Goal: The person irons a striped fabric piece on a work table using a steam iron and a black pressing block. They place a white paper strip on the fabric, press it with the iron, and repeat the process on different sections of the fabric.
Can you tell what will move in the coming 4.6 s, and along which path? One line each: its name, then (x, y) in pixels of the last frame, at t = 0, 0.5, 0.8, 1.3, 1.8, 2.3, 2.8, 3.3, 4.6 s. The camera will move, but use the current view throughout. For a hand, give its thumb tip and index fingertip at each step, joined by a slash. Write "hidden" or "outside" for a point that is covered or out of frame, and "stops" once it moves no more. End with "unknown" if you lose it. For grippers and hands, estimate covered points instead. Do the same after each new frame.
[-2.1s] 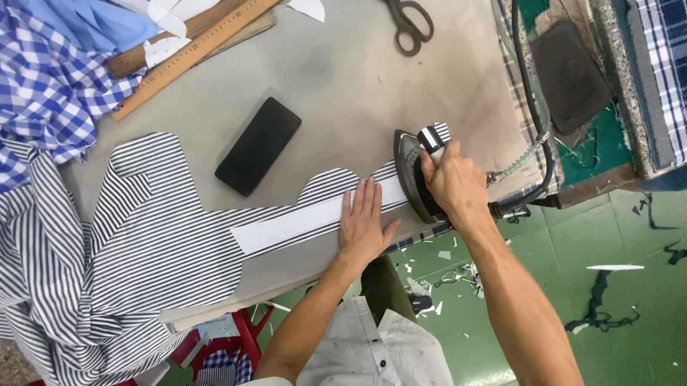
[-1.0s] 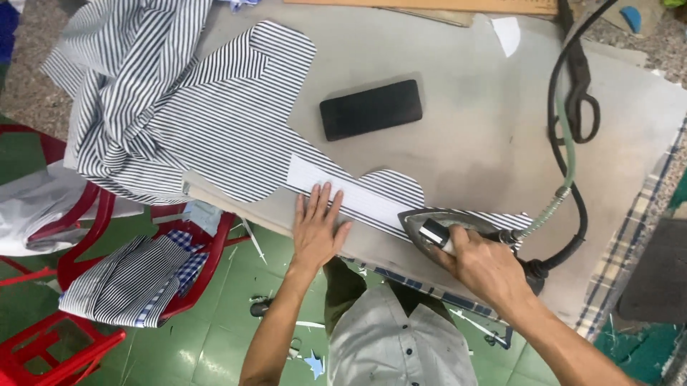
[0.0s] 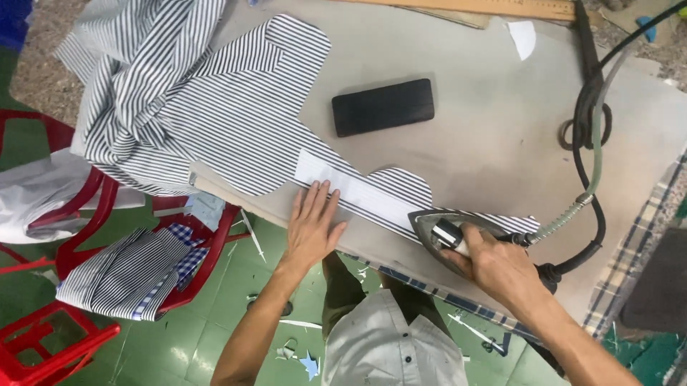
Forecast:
steam iron: (466, 243) (507, 282) (521, 307) (473, 250) (460, 243) (460, 247) (460, 247) (458, 244) (385, 196)
left hand: (347, 222)/(338, 189) (351, 219)/(345, 186) (350, 219)/(344, 188) (350, 217)/(343, 186) (351, 217)/(342, 184) (324, 211)/(308, 187) (337, 214)/(328, 178) (336, 209)/(326, 174) (337, 207)/(326, 173)
right hand: (446, 255)/(465, 234) (490, 297)/(507, 277) (507, 314)/(523, 295) (451, 266)/(466, 242) (442, 257)/(461, 242) (490, 311)/(493, 274) (478, 297)/(485, 253) (441, 261)/(465, 233) (364, 206)/(384, 192)

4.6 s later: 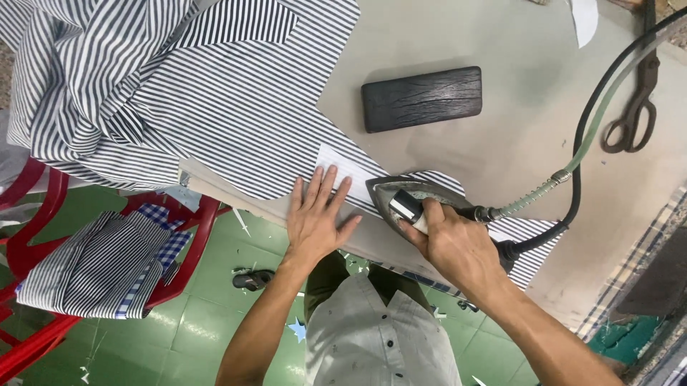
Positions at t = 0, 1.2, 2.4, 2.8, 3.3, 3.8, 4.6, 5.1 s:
steam iron: (427, 212) (537, 273) (413, 213) (416, 215) (420, 216) (426, 228) (471, 244) (506, 263)
black pressing block: (421, 99) (421, 99) (421, 99) (433, 94) (430, 86) stops
left hand: (364, 215)/(351, 178) (365, 216)/(362, 183) (350, 205)/(336, 164) (384, 121)/(414, 96) (187, 143)/(188, 135) (268, 248)/(262, 233) (389, 238)/(385, 194) (383, 238)/(378, 192)
right hand: (406, 227)/(427, 207) (530, 292)/(542, 276) (388, 223)/(413, 208) (386, 223)/(412, 210) (386, 231)/(412, 213) (396, 232)/(414, 208) (453, 263)/(471, 251) (503, 281)/(518, 258)

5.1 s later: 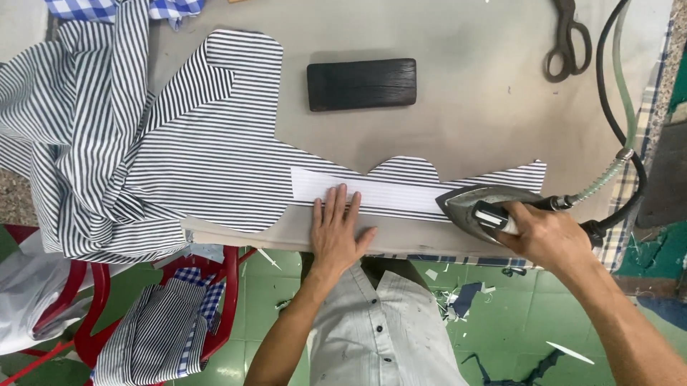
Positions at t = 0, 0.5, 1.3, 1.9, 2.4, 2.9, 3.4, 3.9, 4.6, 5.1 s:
steam iron: (498, 214) (393, 202) (359, 194) (349, 191) (307, 181) (317, 182) (305, 189) (306, 207) (285, 191) (295, 198)
black pressing block: (362, 84) (362, 84) (362, 84) (362, 84) (362, 84) (372, 85) (214, 82) (233, 315) (215, 305) (187, 173)
left hand: (376, 228)/(357, 190) (317, 228)/(294, 201) (314, 222)/(297, 195) (315, 218)/(296, 192) (260, 206)/(234, 182) (343, 121)/(361, 70) (221, 136)/(197, 87) (229, 326)/(259, 295) (210, 304)/(211, 276) (211, 187)/(188, 154)
right hand: (499, 232)/(507, 206) (383, 223)/(386, 193) (342, 216)/(348, 182) (329, 214)/(339, 182) (280, 198)/(300, 172) (285, 198)/(304, 178) (273, 201)/(302, 184) (277, 200)/(307, 187) (248, 184)/(267, 158) (269, 174)/(303, 167)

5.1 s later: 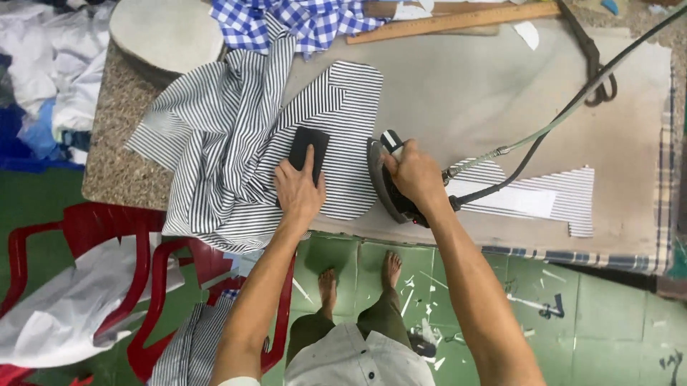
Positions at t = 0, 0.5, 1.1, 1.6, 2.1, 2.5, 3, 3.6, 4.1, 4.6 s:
steam iron: (399, 179) (390, 170) (390, 163) (390, 188) (388, 179) (387, 179) (387, 184) (385, 170) (380, 161) (386, 183)
right hand: (384, 156)/(404, 156) (385, 152)/(406, 159) (385, 137)/(405, 143) (383, 164)/(406, 173) (385, 154)/(410, 161) (387, 151)/(405, 146) (379, 160)/(404, 161) (377, 153)/(398, 160) (375, 139)/(397, 145) (378, 164)/(400, 169)

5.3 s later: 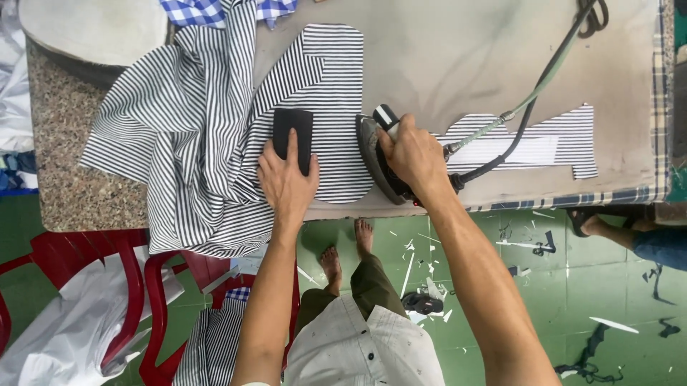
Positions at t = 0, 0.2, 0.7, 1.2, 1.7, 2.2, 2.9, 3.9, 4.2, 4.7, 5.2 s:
steam iron: (390, 157) (388, 158) (390, 158) (390, 157) (390, 158) (385, 151) (484, 141) (515, 145) (522, 145) (490, 148) (504, 147)
black pressing block: (292, 144) (292, 145) (293, 145) (295, 145) (294, 145) (293, 143) (357, 153) (352, 148) stops
left hand: (313, 155)/(292, 130) (313, 156)/(291, 130) (313, 157)/(292, 131) (313, 157)/(292, 131) (313, 157)/(292, 131) (312, 152)/(292, 131) (373, 170)/(389, 130) (607, 146)/(566, 140) (599, 146)/(557, 139) (605, 148)/(564, 141) (605, 150)/(569, 140)
right hand: (378, 134)/(403, 138) (379, 133)/(404, 138) (379, 134)/(405, 137) (380, 134)/(404, 137) (379, 134)/(403, 138) (367, 133)/(393, 131) (468, 152)/(478, 137) (488, 152)/(499, 136) (499, 151)/(508, 131) (469, 152)/(478, 131) (483, 154)/(490, 134)

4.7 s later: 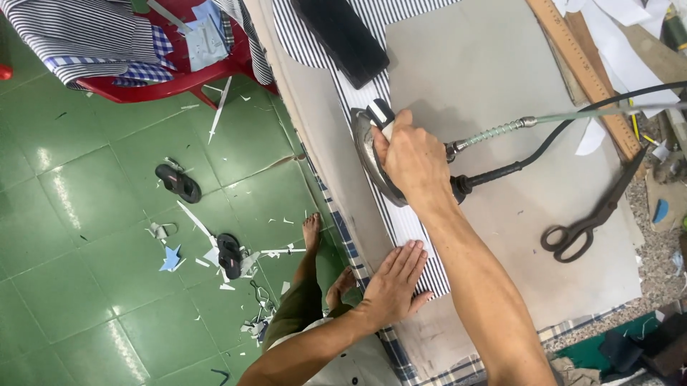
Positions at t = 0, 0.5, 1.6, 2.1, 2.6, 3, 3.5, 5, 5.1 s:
steam iron: (388, 153) (393, 167) (438, 268) (444, 258) (436, 253) (438, 274) (433, 248) (427, 256) (427, 255)
black pressing block: (341, 35) (341, 35) (341, 35) (337, 30) (361, 101) (375, 155) (361, 101) (352, 91) (352, 91)
left hand: (433, 295)/(426, 252) (432, 301)/(430, 260) (376, 292)/(378, 280) (324, 60)/(365, 34) (358, 121)/(391, 117) (373, 174)/(404, 171) (354, 116)/(394, 105) (337, 100)/(375, 90) (336, 100)/(375, 89)
right hand: (374, 127)/(401, 134) (377, 139)/(402, 146) (427, 249)/(443, 256) (426, 247)/(444, 259) (420, 252)/(436, 237) (428, 266)/(445, 258) (418, 233)/(441, 246) (415, 250)/(444, 248) (415, 250)/(444, 248)

